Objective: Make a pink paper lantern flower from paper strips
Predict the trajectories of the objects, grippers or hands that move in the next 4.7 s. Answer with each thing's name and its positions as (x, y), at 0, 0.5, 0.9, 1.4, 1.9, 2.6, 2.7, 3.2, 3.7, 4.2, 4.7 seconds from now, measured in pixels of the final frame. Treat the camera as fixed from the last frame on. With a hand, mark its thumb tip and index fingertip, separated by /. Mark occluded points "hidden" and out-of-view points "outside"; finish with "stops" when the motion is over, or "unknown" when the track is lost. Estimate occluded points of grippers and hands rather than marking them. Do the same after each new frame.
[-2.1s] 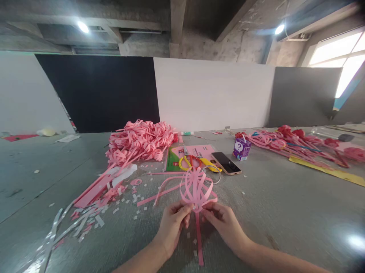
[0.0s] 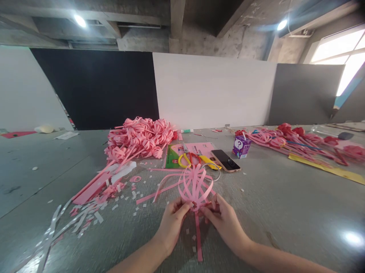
left hand: (194, 202)/(196, 205) (193, 201)/(193, 202) (188, 200)/(187, 203) (190, 200)/(191, 198) (186, 197)/(188, 195) (191, 205)/(189, 196) (188, 201)/(188, 196) (192, 201)/(192, 196) (196, 205)/(196, 199) (206, 228)/(214, 232) (205, 269)/(217, 259)
right hand: (203, 207)/(213, 211) (204, 208)/(212, 212) (212, 218)/(209, 216) (205, 220)/(198, 217) (207, 220)/(202, 218) (206, 219)/(199, 212) (206, 221)/(199, 216) (211, 213)/(206, 209) (205, 202)/(200, 202) (211, 195)/(206, 195) (212, 196)/(207, 196)

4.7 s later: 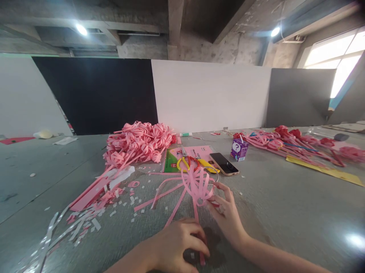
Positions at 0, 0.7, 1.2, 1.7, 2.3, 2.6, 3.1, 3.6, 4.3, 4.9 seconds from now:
pink paper strip lantern flower: (198, 187) (199, 187) (198, 187) (197, 186) (196, 184) (192, 170) (202, 165) (191, 158) (192, 198) (191, 192)
left hand: outside/(215, 265) (203, 252)/(211, 260) (192, 211)/(193, 221) (190, 216)/(197, 210) (194, 178)/(201, 170) (187, 151)/(195, 143) (196, 126)/(197, 130) (183, 182)/(183, 178) (193, 215)/(192, 216) (181, 193)/(185, 213)
right hand: (210, 201)/(205, 201) (210, 202)/(210, 206) (204, 206)/(199, 205) (209, 202)/(208, 204) (202, 182)/(204, 172) (204, 191)/(211, 166) unknown

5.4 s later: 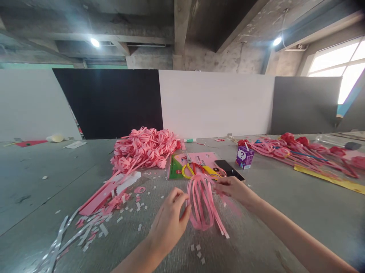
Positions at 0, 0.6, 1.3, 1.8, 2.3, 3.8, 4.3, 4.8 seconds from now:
left hand: (187, 206)/(192, 203) (200, 227)/(215, 219) (196, 210)/(201, 211) (196, 215)/(190, 209) (199, 211)/(197, 222) (202, 212)/(203, 227) (171, 199)/(170, 210) (159, 202)/(164, 200)
right hand: (213, 185)/(216, 194) (205, 189)/(209, 200) (225, 204)/(228, 211) (198, 213)/(198, 216) (196, 212)/(200, 215) (198, 210)/(202, 219) (201, 201)/(204, 208) (204, 207)/(207, 205)

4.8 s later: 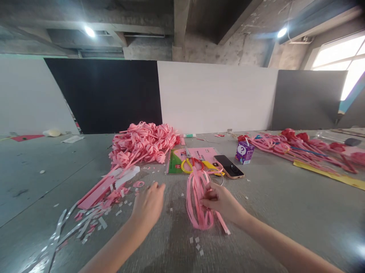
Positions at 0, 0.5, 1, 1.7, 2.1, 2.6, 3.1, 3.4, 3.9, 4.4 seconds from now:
pink paper strip lantern flower: (199, 199) (199, 197) (198, 196) (199, 195) (199, 196) (200, 196) (197, 189) stops
left hand: (158, 196)/(163, 194) (198, 226)/(195, 235) (198, 224)/(194, 232) (199, 223)/(193, 227) (197, 223)/(192, 230) (198, 224)/(193, 228) (198, 217)/(193, 219) (196, 212)/(189, 197) (194, 210)/(189, 214) (190, 211)/(186, 206)
right hand: (203, 201)/(206, 199) (207, 206)/(202, 207) (207, 214)/(203, 214) (204, 215)/(198, 225) (202, 222)/(202, 230) (204, 223)/(200, 233) (204, 204)/(197, 203) (203, 203)/(195, 201) (200, 213)/(197, 208) (205, 208)/(203, 204)

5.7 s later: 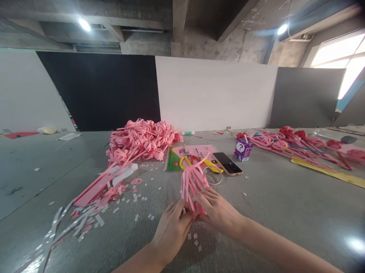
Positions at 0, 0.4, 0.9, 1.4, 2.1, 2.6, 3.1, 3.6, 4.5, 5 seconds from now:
left hand: (192, 216)/(195, 218) (189, 213)/(194, 216) (187, 224)/(198, 214) (182, 212)/(195, 200) (203, 181)/(200, 181) (207, 181)/(205, 185) (201, 174)/(199, 180) (195, 178)/(194, 183) (189, 191)/(188, 196) (190, 187)/(190, 189)
right hand: (196, 214)/(195, 207) (195, 221)/(195, 204) (212, 188)/(212, 187) (200, 180)/(198, 173) (198, 167)/(199, 167) (199, 161)/(201, 168) (201, 190)/(205, 192) (199, 189)/(199, 194) (193, 183)/(191, 186) (196, 184)/(192, 186)

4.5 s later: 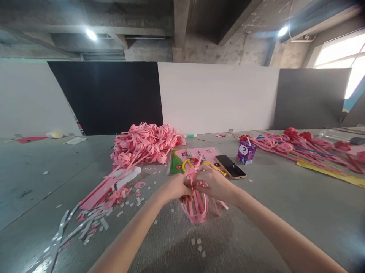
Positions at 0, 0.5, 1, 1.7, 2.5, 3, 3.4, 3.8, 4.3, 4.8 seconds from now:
left hand: (192, 195)/(192, 200) (193, 190)/(193, 193) (192, 191)/(192, 195) (194, 187)/(191, 194) (193, 190)/(192, 195) (148, 188)/(145, 190) (187, 184)/(186, 183) (195, 182)/(193, 193) (199, 190)/(195, 194) (191, 177)/(189, 177)
right hand: (196, 187)/(194, 190) (199, 187)/(196, 190) (200, 187)/(196, 190) (199, 185)/(195, 189) (201, 186)/(196, 190) (201, 182)/(198, 187) (199, 184)/(193, 174) (197, 189)/(189, 177) (195, 190)/(188, 173) (195, 181)/(195, 180)

